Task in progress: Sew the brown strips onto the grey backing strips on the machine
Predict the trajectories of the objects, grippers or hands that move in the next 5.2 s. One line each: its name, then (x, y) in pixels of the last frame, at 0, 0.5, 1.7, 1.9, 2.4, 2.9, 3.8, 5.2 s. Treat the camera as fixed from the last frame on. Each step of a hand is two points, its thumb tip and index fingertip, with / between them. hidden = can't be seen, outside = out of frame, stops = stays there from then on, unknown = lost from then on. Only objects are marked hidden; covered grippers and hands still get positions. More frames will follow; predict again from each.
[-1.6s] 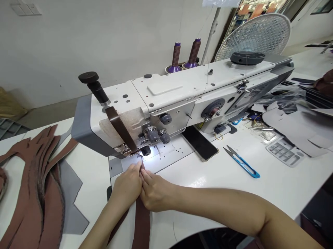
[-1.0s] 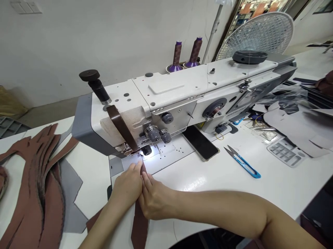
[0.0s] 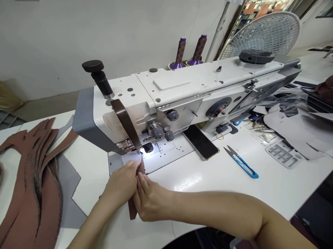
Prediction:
brown strip with grey backing: (134, 203) (141, 169) (142, 164) (143, 166) (142, 164) (141, 158) (139, 161) (137, 158)
left hand: (131, 174)/(139, 167) (136, 169)/(142, 173) (137, 167)/(141, 166) (137, 168)/(141, 170) (137, 168)/(139, 172) (136, 161)/(139, 161) (136, 160)/(141, 157) (130, 156)/(135, 158)
right hand: (137, 195)/(135, 185) (139, 190)/(136, 182) (142, 181)/(137, 172) (144, 186)/(140, 180) (143, 185)/(139, 178) (144, 178)/(139, 169) (145, 173)/(142, 169) (148, 172)/(143, 167)

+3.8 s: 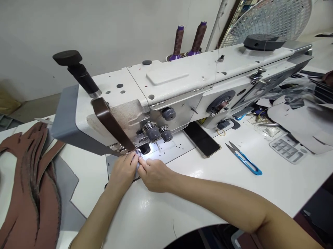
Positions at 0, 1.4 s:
left hand: (134, 160)/(139, 157) (128, 156)/(134, 158)

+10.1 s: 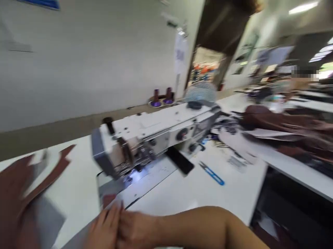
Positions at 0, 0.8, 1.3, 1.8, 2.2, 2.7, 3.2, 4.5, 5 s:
brown strip with grey backing: (110, 203) (122, 247) (131, 244) (131, 240) (131, 238) (131, 238) (127, 246) outside outside
right hand: (119, 247)/(118, 235) (120, 218)/(120, 217) (129, 208)/(128, 207) (131, 203)/(130, 203) (132, 202)/(129, 201) (131, 201)/(128, 200) (135, 213)/(137, 213) stops

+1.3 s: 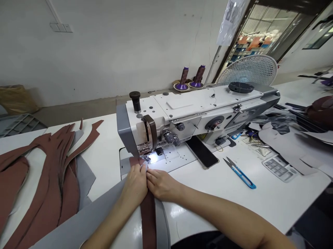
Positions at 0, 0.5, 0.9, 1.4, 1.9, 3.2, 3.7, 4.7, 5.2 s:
brown strip with grey backing: (148, 211) (148, 208) (148, 206) (149, 206) (144, 211) (139, 213) (138, 213) (140, 209) (141, 203)
left hand: (140, 176)/(145, 166) (142, 171)/(145, 165) (144, 168)/(148, 165) (144, 168)/(148, 165) (143, 175)/(147, 167) (144, 173)/(149, 169) (143, 176)/(148, 168) stops
right hand: (148, 182)/(146, 180) (150, 179)/(148, 178) (150, 178)/(148, 177) (150, 177)/(147, 175) (153, 187)/(155, 188) (152, 188)/(152, 188) (152, 186)/(153, 188) (150, 184)/(151, 184) (149, 184)/(149, 182)

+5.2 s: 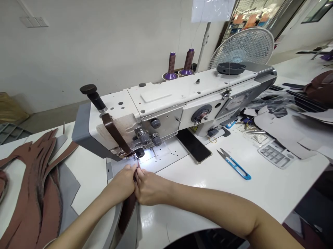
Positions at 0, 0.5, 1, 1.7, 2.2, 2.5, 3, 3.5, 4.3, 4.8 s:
brown strip with grey backing: (128, 209) (130, 205) (130, 202) (137, 197) (136, 184) (137, 187) (135, 193) (135, 185) (134, 174) (135, 168)
left hand: (130, 178)/(139, 167) (130, 177)/(138, 165) (131, 176)/(139, 172) (130, 179)/(139, 177) (129, 174)/(137, 175) (130, 172)/(138, 173) (129, 176)/(135, 180) (131, 169)/(135, 174) (133, 168)/(137, 170) (131, 168)/(138, 167)

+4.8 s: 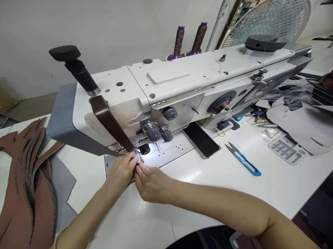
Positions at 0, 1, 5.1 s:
left hand: (132, 163)/(140, 161) (127, 155)/(133, 152) unknown
right hand: (139, 178)/(136, 174) (138, 178)/(130, 168) unknown

